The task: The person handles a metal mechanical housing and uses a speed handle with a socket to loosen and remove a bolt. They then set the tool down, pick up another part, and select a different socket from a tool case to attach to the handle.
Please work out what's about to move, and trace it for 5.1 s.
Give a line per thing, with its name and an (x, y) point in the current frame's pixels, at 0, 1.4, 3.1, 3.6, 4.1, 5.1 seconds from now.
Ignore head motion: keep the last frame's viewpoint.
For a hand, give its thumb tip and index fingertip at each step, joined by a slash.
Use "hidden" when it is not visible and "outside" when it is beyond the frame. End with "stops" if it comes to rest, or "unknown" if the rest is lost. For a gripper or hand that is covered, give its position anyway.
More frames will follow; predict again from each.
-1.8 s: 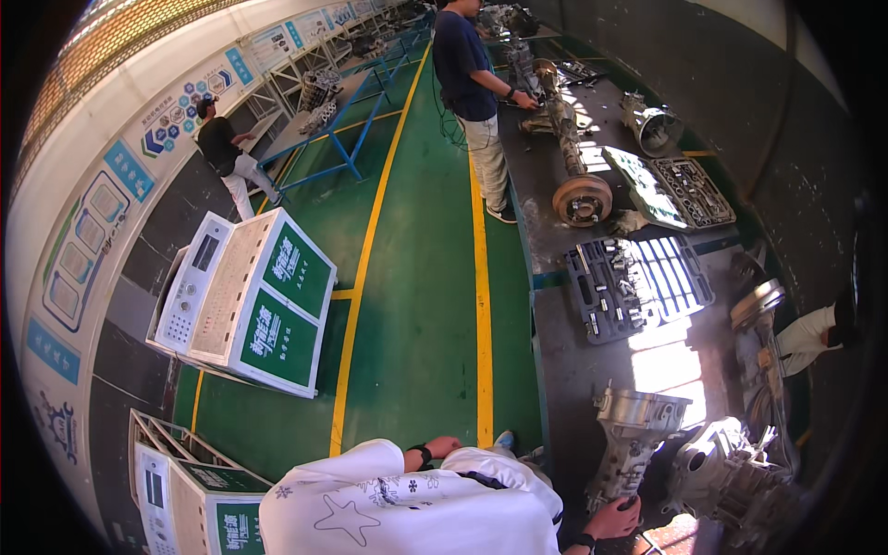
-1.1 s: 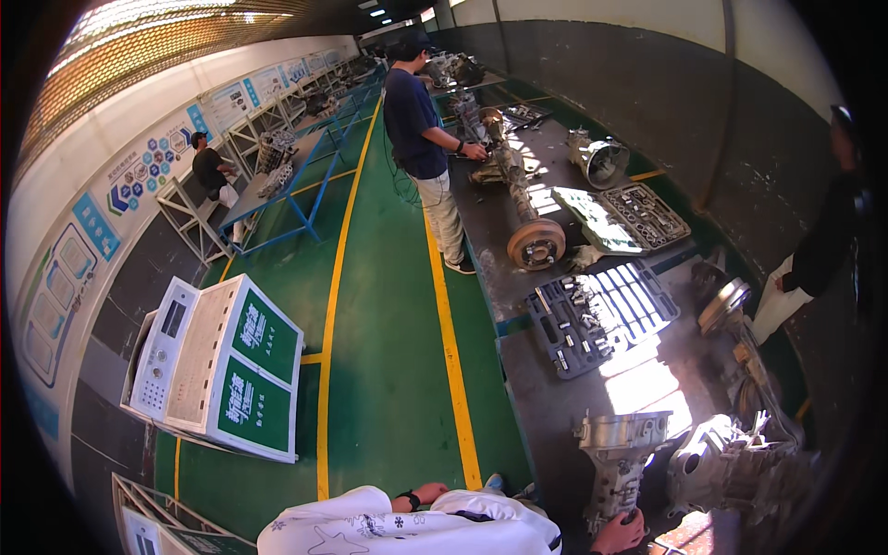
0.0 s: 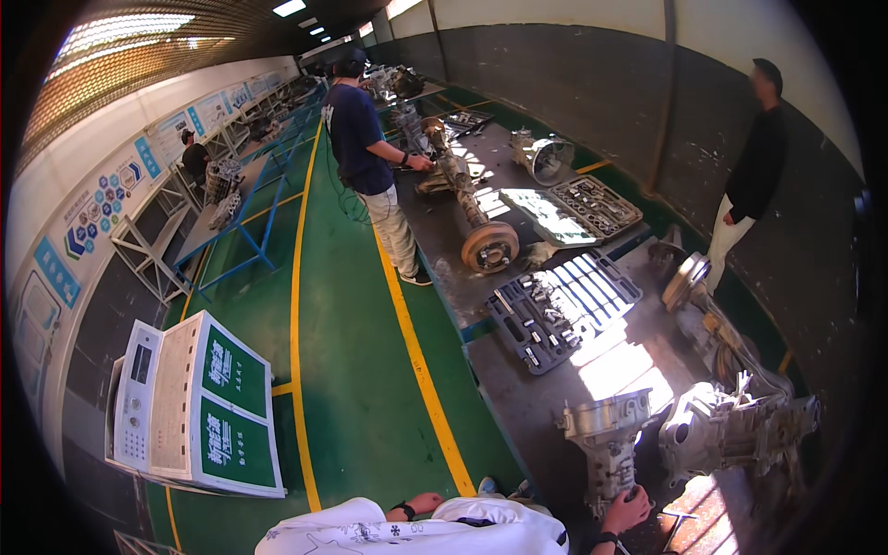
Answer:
left hand: (445, 499)/(444, 499) (451, 495)/(450, 496) (464, 554)/(465, 548) outside outside (571, 446)/(581, 410)
right hand: (629, 491)/(640, 485) (627, 492)/(638, 486) outside/(630, 549) outside/(631, 554) outside (629, 528)/(628, 527)

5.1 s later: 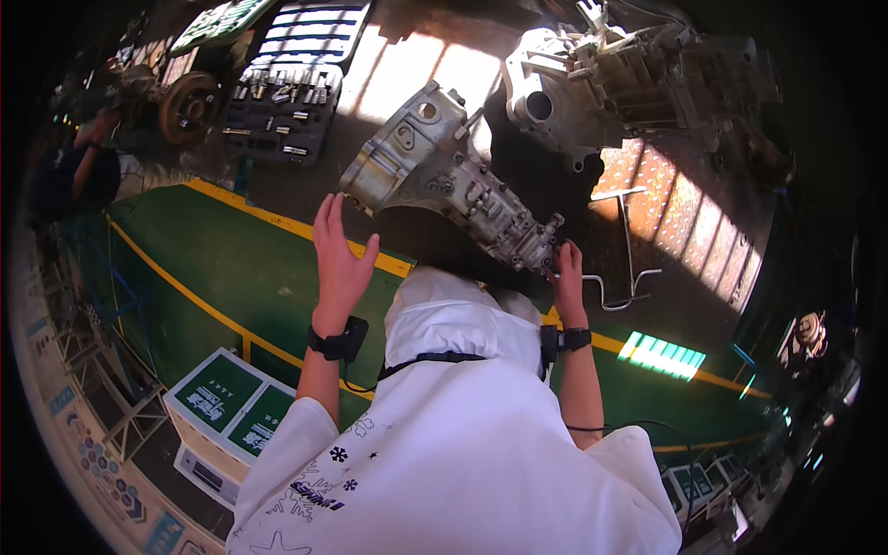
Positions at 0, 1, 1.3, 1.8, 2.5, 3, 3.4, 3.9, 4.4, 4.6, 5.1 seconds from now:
small silver gearbox with bell housing: (447, 180) (460, 187) (459, 183) (446, 96) (466, 39) (485, 37) (453, 8) (424, 7) (409, 19) (408, 14) (418, 9)
left hand: (375, 235)/(343, 193) (408, 148)/(385, 158) (404, 142)/(382, 155) (349, 64)/(351, 86) (365, 35)/(368, 53) (375, 27)/(377, 44) (343, 55)/(344, 52) (338, 196)/(341, 190) (355, 293)/(359, 298) (348, 251)/(355, 252) (343, 256)/(350, 257)
right hand: (561, 246)/(563, 239) (562, 254)/(543, 251) (559, 266)/(545, 262) (599, 188)/(598, 179) (585, 23)/(599, 25) (617, 39)/(627, 45) outside outside outside outside (504, 332)/(510, 334)

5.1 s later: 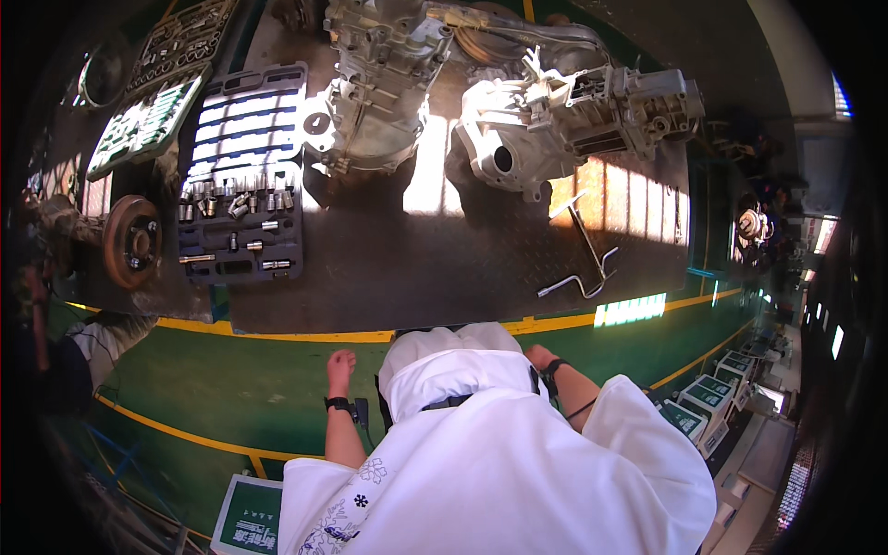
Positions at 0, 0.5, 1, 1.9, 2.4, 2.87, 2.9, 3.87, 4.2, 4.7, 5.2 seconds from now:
large metal transmission housing with round seal: (576, 122) (576, 122) (576, 122) (576, 122) (591, 116) (616, 128) (617, 129) (588, 143) (583, 146) (569, 161) (555, 179)
left hand: (344, 348)/(349, 346) (350, 350)/(354, 349) (405, 357)/(402, 356) (469, 306)/(464, 301) (453, 308)/(449, 305) (456, 248)/(445, 241) (457, 239)/(445, 233) (481, 185)/(467, 180) (495, 227)/(470, 218) (466, 242)/(438, 233) (440, 251)/(418, 237)
right hand: (517, 352)/(521, 352) (512, 287)/(508, 282) (536, 297)/(532, 296) (689, 108)/(700, 89) (678, 83)/(682, 71) (693, 122)/(702, 109) (694, 124)/(703, 110) (697, 123)/(701, 108) (686, 115)/(683, 91) (680, 129)/(681, 107) (669, 172)/(681, 142)

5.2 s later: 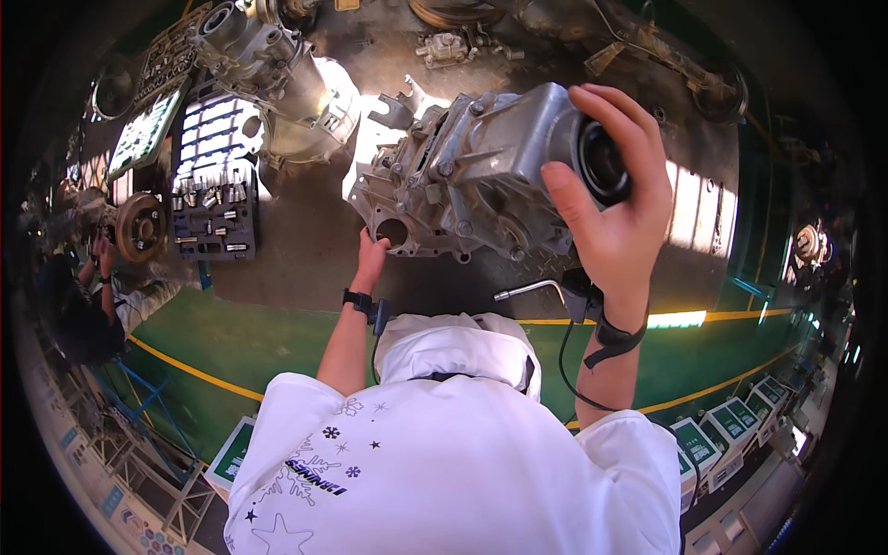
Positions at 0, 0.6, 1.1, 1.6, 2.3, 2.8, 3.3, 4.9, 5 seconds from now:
large metal transmission housing with round seal: (469, 169) (471, 190) stops
left hand: (386, 239)/(372, 222) (388, 323)/(388, 313) (372, 350)/(375, 344) (389, 390)/(384, 384) (486, 339)/(485, 315) (531, 273)/(502, 240) (587, 155)/(525, 73) (503, 279)/(506, 248) (493, 287)/(499, 258)
right hand: (554, 168)/(587, 103) (532, 326)/(532, 324) (502, 371)/(504, 366) (513, 357)/(516, 354) (585, 296)/(580, 295) (543, 272)/(542, 233) (514, 248)/(537, 226) (567, 289)/(570, 286) (569, 286)/(572, 284)

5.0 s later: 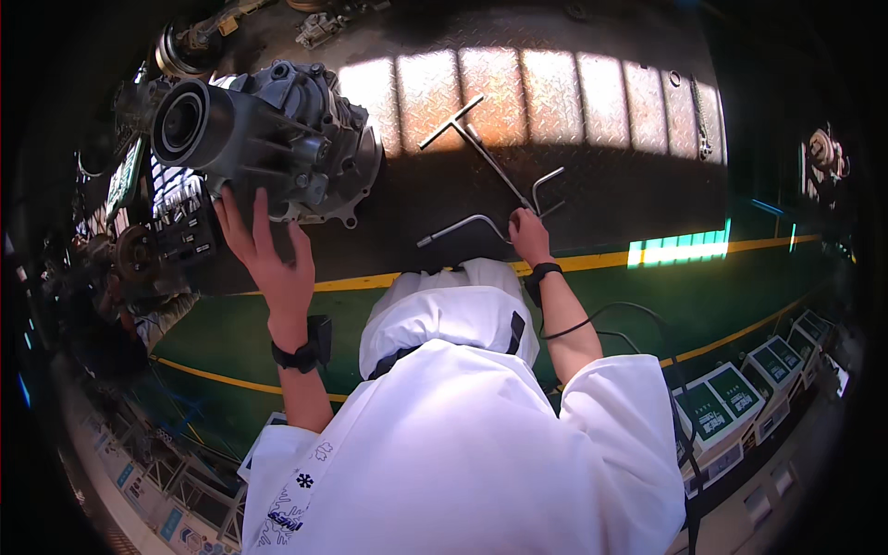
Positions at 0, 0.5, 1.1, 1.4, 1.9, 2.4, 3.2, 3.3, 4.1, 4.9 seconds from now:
chrome speed handle with socket: (497, 229) (497, 229) (497, 229) (497, 229) (491, 228) (471, 282) (220, 289) (214, 287) (207, 252) (117, 348)
T-handle socket wrench: (490, 162) (488, 156) (510, 137) (512, 133) (505, 148) stops
left hand: (289, 218)/(251, 187) (375, 338)/(375, 331) (399, 373)/(398, 369) (405, 382)/(404, 378) (388, 361)/(385, 359) (413, 301)/(414, 273) (368, 239)/(346, 185) (364, 237)/(341, 184) (396, 424)/(344, 392) (355, 410)/(334, 394)
right hand: (512, 220)/(515, 217) (513, 188)/(519, 181) (555, 145)/(554, 140) (558, 138)/(557, 132) (527, 203)/(536, 196) (525, 249)/(513, 247) unknown

